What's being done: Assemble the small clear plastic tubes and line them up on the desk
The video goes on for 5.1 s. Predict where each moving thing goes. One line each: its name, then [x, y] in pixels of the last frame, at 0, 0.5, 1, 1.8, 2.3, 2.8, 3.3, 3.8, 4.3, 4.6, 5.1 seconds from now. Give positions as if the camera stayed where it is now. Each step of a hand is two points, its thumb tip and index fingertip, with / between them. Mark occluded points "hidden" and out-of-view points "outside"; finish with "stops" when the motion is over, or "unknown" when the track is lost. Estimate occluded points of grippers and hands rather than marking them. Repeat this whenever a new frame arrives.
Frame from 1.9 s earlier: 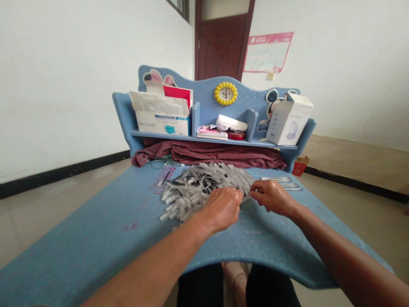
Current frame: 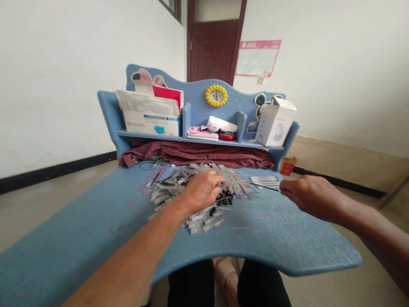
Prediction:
clear plastic pen tube: [225, 182] [228, 188] [233, 194] [233, 181] [232, 188] [239, 194] [238, 196] [240, 198] [244, 207] [244, 204] [243, 201]
thin black ink refill: [270, 188] [267, 191] [240, 190] hidden hidden hidden hidden hidden hidden hidden hidden
small black end plug: hidden hidden hidden hidden [250, 187] [259, 187] [259, 188] [259, 190] [261, 202] [260, 198] [259, 195]
left hand: [217, 188]/[225, 187] [219, 193]/[227, 194] [228, 198]/[235, 199] [230, 192]/[234, 187] [227, 195]/[233, 193] [228, 202]/[235, 201] [228, 204]/[235, 205] [227, 205]/[233, 208] [229, 215]/[238, 217] [233, 213]/[240, 212] [235, 212]/[240, 212]
right hand: [284, 191]/[289, 195] [285, 191]/[290, 196] [264, 187]/[260, 192] [235, 201]/[235, 204] [254, 192]/[250, 191] [265, 190]/[260, 191] [262, 191]/[259, 192] [263, 193]/[260, 194] [266, 204]/[265, 209] [260, 200]/[261, 200] [259, 198]/[260, 199]

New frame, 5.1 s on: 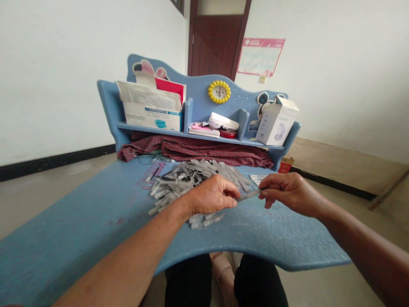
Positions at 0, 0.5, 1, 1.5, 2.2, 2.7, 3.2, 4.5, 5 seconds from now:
right hand: [260, 194]/[261, 196] [260, 194]/[266, 206] [262, 195]/[264, 203] [260, 192]/[267, 206] [263, 194]/[266, 204] [262, 195]/[267, 205] [263, 195]/[265, 203] [262, 200]/[271, 212] [258, 193]/[265, 206]

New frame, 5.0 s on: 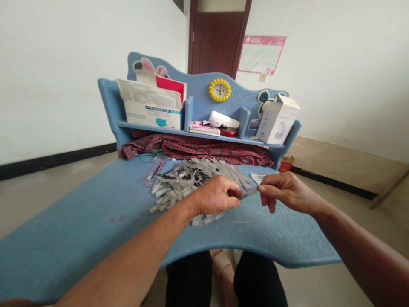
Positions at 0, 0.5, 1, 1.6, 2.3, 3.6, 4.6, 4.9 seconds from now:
clear plastic pen tube: [245, 195] [231, 169] [227, 164] [224, 162] [224, 162] [227, 170] [230, 173] [240, 189]
small black end plug: [259, 188] hidden hidden hidden hidden hidden [227, 148] [247, 176]
short clear pen cap: hidden hidden hidden hidden [220, 211] [227, 204] [233, 199] hidden
left hand: [238, 204]/[240, 206] [232, 178]/[232, 180] [229, 172]/[227, 174] [226, 170]/[226, 171] [226, 169]/[225, 170] [231, 169]/[229, 172] [233, 175]/[231, 176] [236, 198]/[237, 198]
right hand: [258, 191]/[265, 204] [244, 197]/[247, 202] [241, 201]/[242, 204] [236, 203]/[234, 203] [225, 215]/[226, 218] [244, 193]/[241, 192] [230, 201]/[233, 196] [231, 210]/[233, 211]

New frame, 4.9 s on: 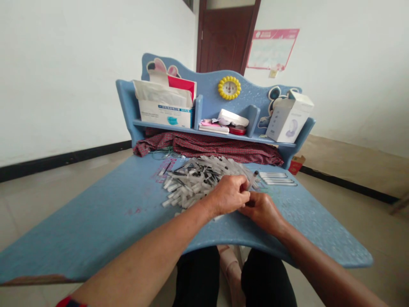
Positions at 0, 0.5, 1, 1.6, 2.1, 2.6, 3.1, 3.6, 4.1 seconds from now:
clear plastic pen tube: [249, 187] [248, 183] [250, 184] [263, 186] [270, 185] [271, 184] [276, 182] [274, 187] [265, 186]
small black end plug: [256, 173] [257, 174] [255, 176] [284, 168] [294, 173] [298, 175] [303, 180] [301, 193] [286, 196]
short clear pen cap: hidden hidden hidden [245, 199] [249, 194] [251, 189] [249, 186] [243, 185] [240, 184]
left hand: [245, 195]/[246, 195] [246, 194]/[250, 199] [248, 195]/[251, 201] [245, 209]/[243, 207] [255, 202]/[246, 210] [259, 196]/[252, 203] [255, 191]/[250, 196] [250, 189]/[246, 187] [247, 186]/[244, 187]
right hand: [239, 207]/[241, 208] [251, 180]/[251, 184] [248, 183]/[250, 188] [276, 170]/[274, 178] [284, 172]/[283, 179] [290, 174]/[287, 178] [295, 183]/[291, 181] [289, 200]/[284, 196] [272, 197]/[269, 200]

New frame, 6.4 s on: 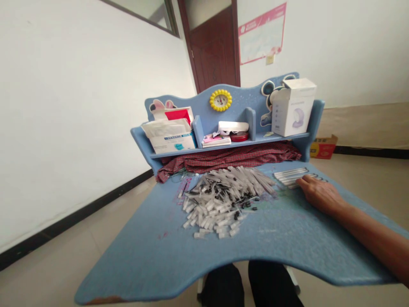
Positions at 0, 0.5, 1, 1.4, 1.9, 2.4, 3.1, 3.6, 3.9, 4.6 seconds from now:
clear plastic pen tube: [305, 184] [303, 183] [298, 183] [294, 184] stops
thin black ink refill: hidden hidden hidden hidden hidden hidden hidden hidden [232, 181] [244, 157]

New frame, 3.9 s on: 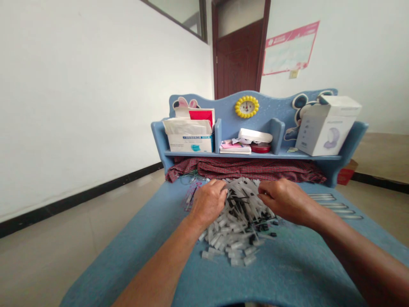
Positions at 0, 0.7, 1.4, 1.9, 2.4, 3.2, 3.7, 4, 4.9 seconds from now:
clear plastic pen tube: hidden hidden [228, 193] [244, 199] [240, 187] [249, 201] [252, 205] [252, 206] [255, 214]
thin black ink refill: [253, 195] [275, 171] [263, 179] [252, 193] hidden hidden hidden hidden hidden
small black end plug: hidden hidden hidden hidden [270, 215] [267, 199] [265, 194] [264, 194] [267, 207]
left hand: [225, 190]/[227, 189] [222, 189]/[225, 187] [231, 198]/[232, 200] [244, 207]/[243, 207] [241, 197]/[242, 196] [247, 211]/[247, 212] [251, 216]/[251, 218] [251, 216]/[251, 218] [252, 224]/[248, 231]
right hand: [263, 193]/[265, 200] [292, 168]/[295, 176] [288, 167]/[291, 173] [266, 183]/[265, 188] [275, 219]/[272, 223] [267, 205]/[268, 205] [269, 197]/[265, 193] [267, 196]/[264, 194] [268, 212]/[267, 213]

